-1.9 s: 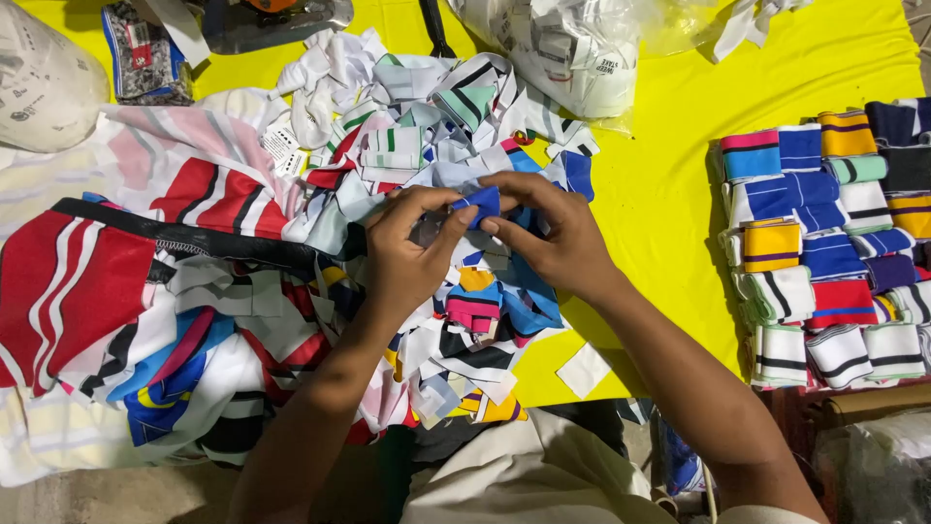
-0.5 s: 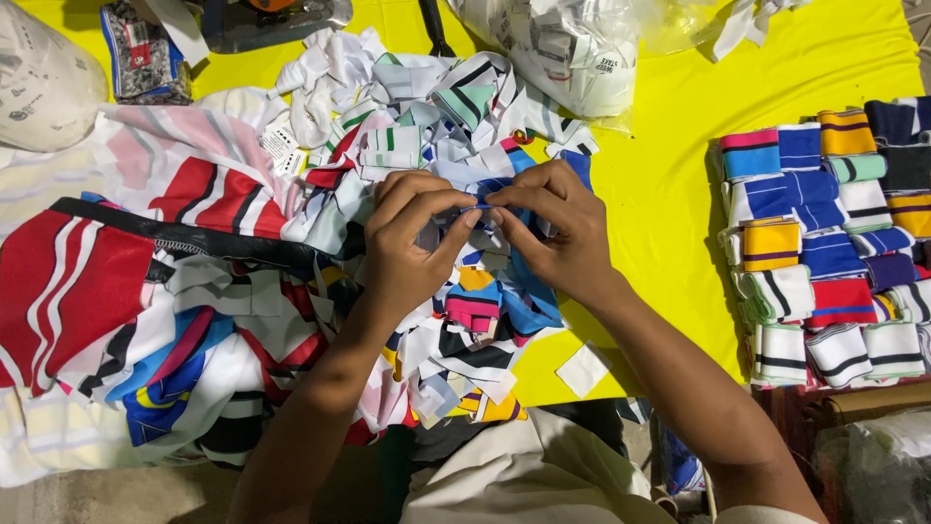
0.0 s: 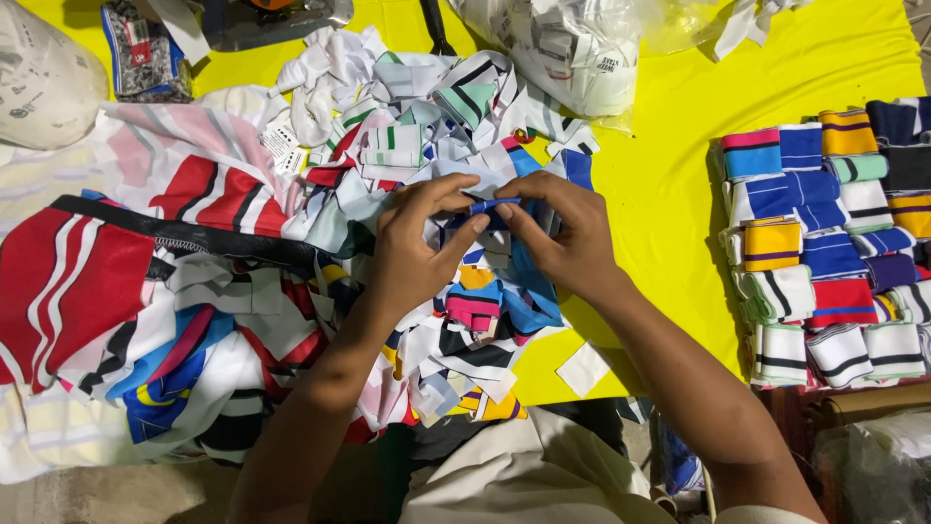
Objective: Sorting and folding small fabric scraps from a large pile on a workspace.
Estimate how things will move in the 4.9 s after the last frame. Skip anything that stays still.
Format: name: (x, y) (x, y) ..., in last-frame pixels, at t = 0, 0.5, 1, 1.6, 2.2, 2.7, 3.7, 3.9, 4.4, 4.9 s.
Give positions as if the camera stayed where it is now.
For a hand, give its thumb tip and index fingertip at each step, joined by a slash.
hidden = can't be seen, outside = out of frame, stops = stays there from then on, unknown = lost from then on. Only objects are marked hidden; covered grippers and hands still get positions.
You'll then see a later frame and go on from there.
left hand: (482, 218)/(474, 183) (472, 207)/(471, 196) (476, 214)/(476, 196) (474, 208)/(476, 199) (476, 215)/(468, 179) (485, 227)/(490, 217) (485, 228)/(472, 203) (485, 223)/(474, 207) (477, 215)/(486, 203) (477, 212)/(480, 197)
right hand: (504, 205)/(498, 192) (495, 209)/(483, 193) (492, 210)/(482, 190) (495, 204)/(486, 192) (503, 204)/(494, 189) (498, 221)/(491, 208) (519, 189)/(513, 168) (512, 192)/(500, 172) (510, 201)/(519, 139) (494, 206)/(483, 180)

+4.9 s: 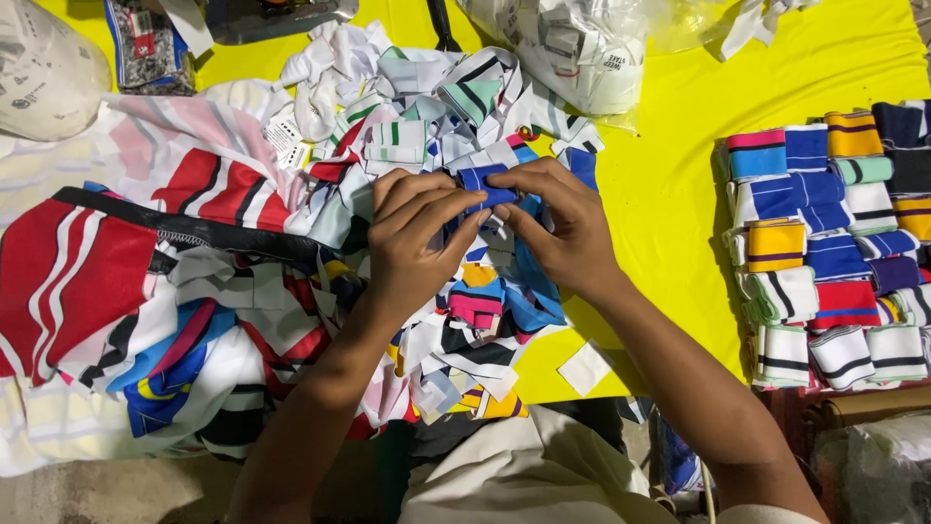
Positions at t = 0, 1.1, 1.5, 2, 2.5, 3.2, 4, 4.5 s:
blue fabric strip with thin white stripes: (487, 192) (482, 200) (497, 205) (507, 187) (491, 189) (489, 202) (497, 203) (492, 209)
left hand: (485, 209)/(489, 194) (484, 212)/(473, 196) (492, 225)/(484, 202) (498, 217)/(485, 208) (484, 211)/(472, 212) (492, 221)/(488, 201) (489, 216)/(481, 208) (472, 217)/(482, 207)
right hand: (502, 203)/(492, 177) (503, 201)/(492, 171) (503, 210)/(496, 193) (516, 193)/(529, 170) (512, 201)/(518, 184) (497, 211)/(491, 188) (514, 200)/(502, 180) (516, 199)/(515, 180)

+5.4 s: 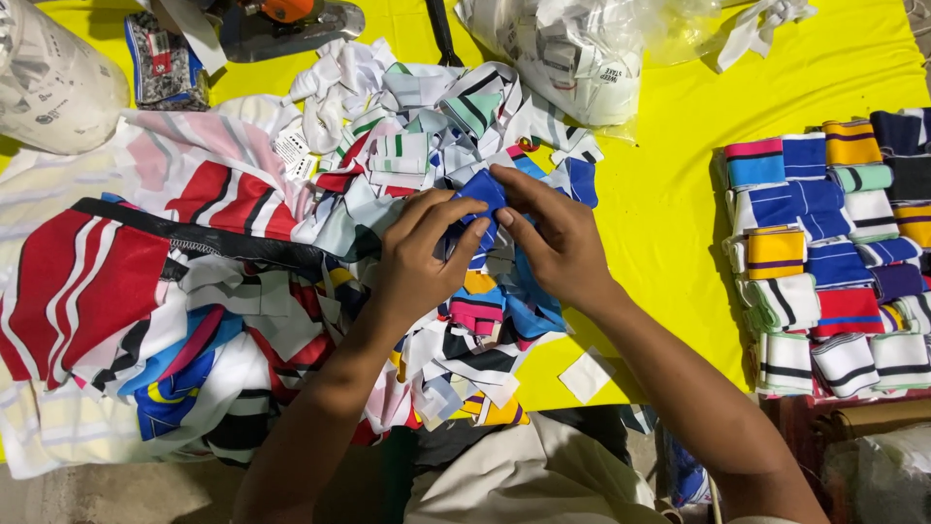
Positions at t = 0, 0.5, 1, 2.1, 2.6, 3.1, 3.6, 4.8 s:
blue fabric strip with thin white stripes: (480, 201) (470, 201) (475, 201) (486, 203) (498, 215) (540, 190) (528, 239) (491, 246)
left hand: (483, 221)/(486, 205) (474, 215)/(479, 202) (490, 228)/(484, 207) (476, 221)/(481, 204) (490, 228)/(490, 213) (503, 242)/(485, 239) (397, 201)/(417, 190) (404, 187)/(431, 169)
right hand: (508, 212)/(497, 162) (491, 229)/(480, 172) (503, 217)/(492, 201) (499, 221)/(492, 192) (510, 213)/(500, 194) (578, 160)/(579, 144) (545, 213)/(541, 195) (504, 237)/(490, 219)

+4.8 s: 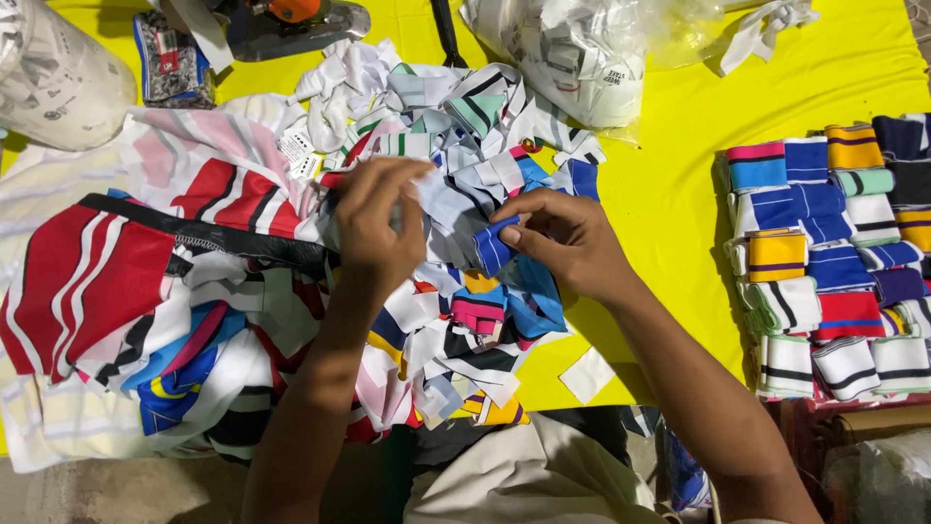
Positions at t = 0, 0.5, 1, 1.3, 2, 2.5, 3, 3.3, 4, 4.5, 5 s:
blue fabric strip with thin white stripes: (495, 245) (500, 226) (490, 212) (495, 213) (482, 209) (483, 209) (487, 210) (492, 215) (478, 215) (484, 219) (483, 226)
left hand: (409, 185)/(436, 168) (489, 241)/(495, 203) (492, 232)/(486, 198) (482, 224)/(489, 204) (479, 224)/(470, 183) (484, 226)/(482, 204) (482, 228)/(486, 203) (481, 225)/(485, 204) (481, 224)/(473, 195) (504, 248)/(492, 201) (495, 245)/(477, 227)
right hand: (507, 236)/(494, 218) (511, 214)/(503, 173) (509, 224)/(496, 194) (507, 218)/(496, 198) (513, 215)/(517, 199) (499, 229)/(488, 197) (504, 219)/(493, 194) (506, 214)/(494, 198) (509, 217)/(496, 201) (513, 209)/(501, 198) (512, 229)/(490, 213)

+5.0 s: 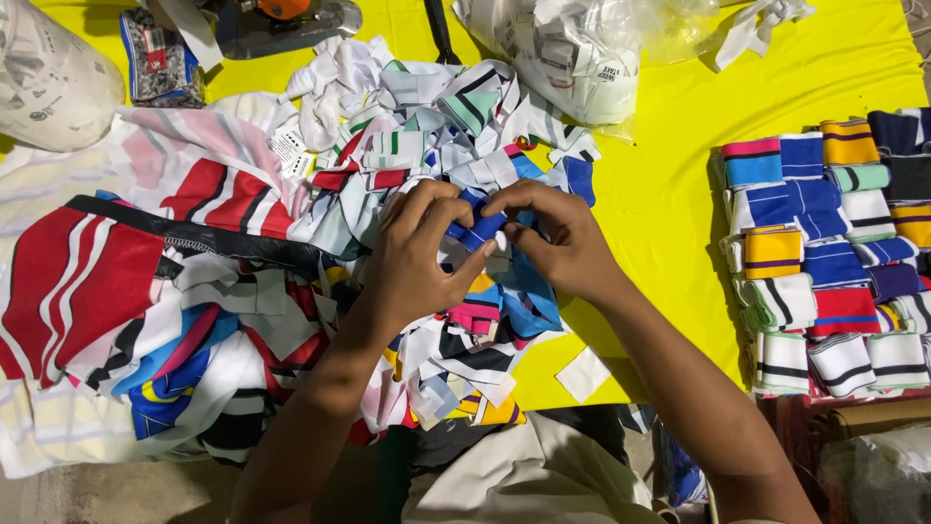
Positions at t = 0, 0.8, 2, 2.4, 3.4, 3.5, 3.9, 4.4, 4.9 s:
blue fabric strip with thin white stripes: (477, 224) (478, 224) (481, 193) (481, 188) (481, 195) (481, 194) (484, 214) (489, 205) (521, 226)
left hand: (489, 243)/(471, 225) (475, 232)/(472, 224) (463, 208)/(475, 198) (478, 219)/(481, 194) (471, 223)/(465, 171) (472, 219)/(461, 166) (471, 224)/(472, 194) (465, 221)/(470, 197) (486, 235)/(482, 214)
right hand: (506, 226)/(484, 211) (492, 226)/(476, 208) (510, 207)/(509, 163) (492, 216)/(484, 180) (501, 207)/(492, 181) (495, 214)/(486, 188) (502, 219)/(493, 195) (523, 222)/(497, 196) (500, 227)/(487, 191)

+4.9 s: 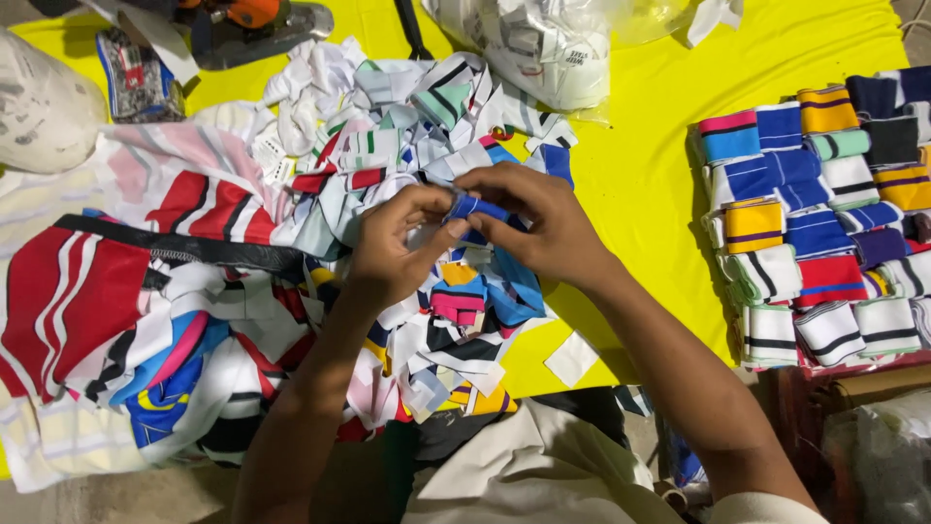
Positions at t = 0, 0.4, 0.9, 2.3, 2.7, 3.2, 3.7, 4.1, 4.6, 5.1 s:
blue fabric strip with thin white stripes: (483, 213) (516, 239) (762, 299) (841, 275) (824, 271) stops
blue and white striped fabric strip: hidden hidden (576, 233) (576, 233) (546, 232) (480, 183) (498, 199) (459, 185) (417, 162) (507, 139)
left hand: (461, 225)/(455, 205) (512, 250)/(503, 226) (750, 300)/(754, 282) (776, 282)/(784, 271) (529, 236)/(537, 218) (435, 162)/(453, 156) (455, 192)/(464, 205) (403, 165)/(425, 170) (324, 144)/(349, 156) (404, 165)/(419, 173)
right hand: (473, 216)/(457, 181) (529, 238)/(515, 218) (778, 312)/(784, 293) (824, 266)/(807, 234) (558, 267)/(550, 222) (517, 151)/(493, 139) (539, 133)/(520, 152) (528, 148)/(501, 132) (486, 206)/(475, 201) (607, 72)/(586, 97)

